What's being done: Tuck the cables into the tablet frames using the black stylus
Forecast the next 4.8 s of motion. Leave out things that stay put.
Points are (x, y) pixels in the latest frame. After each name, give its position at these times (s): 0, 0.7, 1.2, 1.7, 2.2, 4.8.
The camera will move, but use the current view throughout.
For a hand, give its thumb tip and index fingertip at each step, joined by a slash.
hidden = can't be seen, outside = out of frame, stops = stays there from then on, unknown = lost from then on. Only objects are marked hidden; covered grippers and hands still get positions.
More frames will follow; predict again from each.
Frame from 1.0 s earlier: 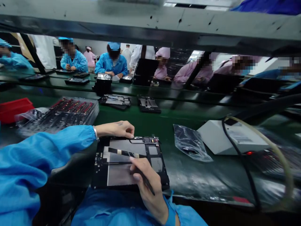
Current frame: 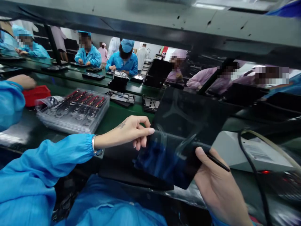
black tablet frame with silver panel: (181, 138) (163, 152) (163, 152) (139, 156) (141, 164) (185, 107)
black stylus tweezers: (216, 161) (193, 159) (193, 159) (179, 163) (150, 174) (226, 166)
left hand: (155, 130)/(147, 132) (144, 128)/(137, 136) (143, 129)/(137, 136) (139, 136)/(137, 130) (110, 139)/(111, 134) unknown
right hand: (194, 147)/(195, 139) (176, 147)/(173, 142) (176, 148)/(173, 143) (162, 177)/(152, 166) (153, 183)/(137, 173) (216, 162)/(211, 160)

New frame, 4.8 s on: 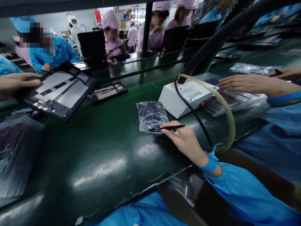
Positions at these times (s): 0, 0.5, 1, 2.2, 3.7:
black tablet frame with silver panel: hidden (85, 174) hidden (94, 179) (92, 200)
black stylus tweezers: (171, 127) (175, 126) outside (164, 162) (100, 147)
right hand: (163, 129)/(161, 127) (166, 128)/(164, 127) (272, 174)/(275, 172) (151, 159)/(147, 155) (94, 152)/(96, 153)

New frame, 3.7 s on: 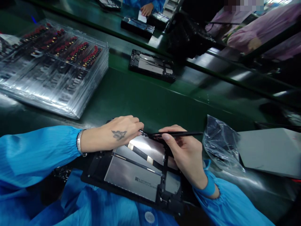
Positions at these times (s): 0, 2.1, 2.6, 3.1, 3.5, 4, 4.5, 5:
black tablet frame with silver panel: (136, 168) (134, 181) stops
black stylus tweezers: (176, 134) hidden hidden (162, 137) (166, 134) (161, 144) (147, 155) (147, 145)
thin black flex cable: hidden hidden hidden hidden (155, 117) (152, 119) (121, 142) (126, 137)
left hand: (140, 133)/(136, 135) (56, 45)/(60, 51) (55, 43)/(56, 41) (67, 1)/(89, 28) (140, 158)/(147, 153) (140, 134)/(133, 134) (1, 172)/outside (60, 152)/(71, 145)

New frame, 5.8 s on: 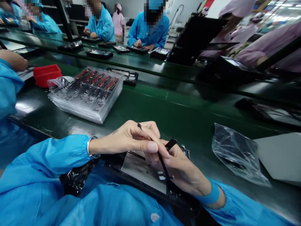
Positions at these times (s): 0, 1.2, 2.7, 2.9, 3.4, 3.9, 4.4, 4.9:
black tablet frame with silver panel: (146, 171) (151, 163) (150, 166) stops
black stylus tweezers: (169, 146) (181, 153) (178, 148) (178, 148) (177, 148) (184, 148) (182, 150) (180, 151)
thin black flex cable: (155, 151) (162, 143) stops
left hand: (159, 150)/(171, 159) (143, 140)/(151, 127) (145, 147)/(154, 143) (146, 146)/(153, 144) (145, 146)/(153, 142) (148, 144)/(155, 141) (146, 143)/(156, 140) (146, 144)/(155, 141)
right hand: (160, 156)/(155, 159) (177, 150)/(173, 154) (171, 146)/(173, 153) (171, 146)/(172, 152) (171, 146)/(172, 152) (172, 145)/(174, 151) (172, 148)/(175, 153) (172, 149)/(175, 154)

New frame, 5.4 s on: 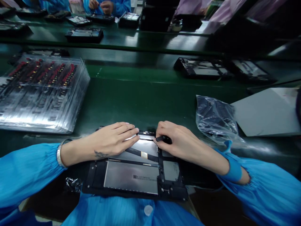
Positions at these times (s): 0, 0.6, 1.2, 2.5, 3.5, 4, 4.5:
black tablet frame with silver panel: (136, 164) (133, 168) (136, 168) (182, 152) (165, 152) (163, 153) hidden
black stylus tweezers: (163, 139) outside outside (240, 175) (215, 162) (215, 161) hidden
left hand: (129, 143)/(137, 137) (144, 141)/(148, 138) (142, 128)/(138, 128) (140, 133)/(131, 145) (137, 131)/(131, 139) (136, 127)/(128, 139) unknown
right hand: (158, 139)/(160, 142) outside/(150, 218) (138, 212)/(129, 195) (197, 161)/(200, 131) (189, 150)/(187, 128) (188, 148)/(184, 129) unknown

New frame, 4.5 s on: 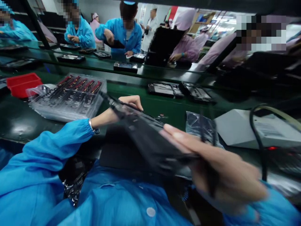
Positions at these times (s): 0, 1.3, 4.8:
black stylus tweezers: hidden (154, 156) (236, 148)

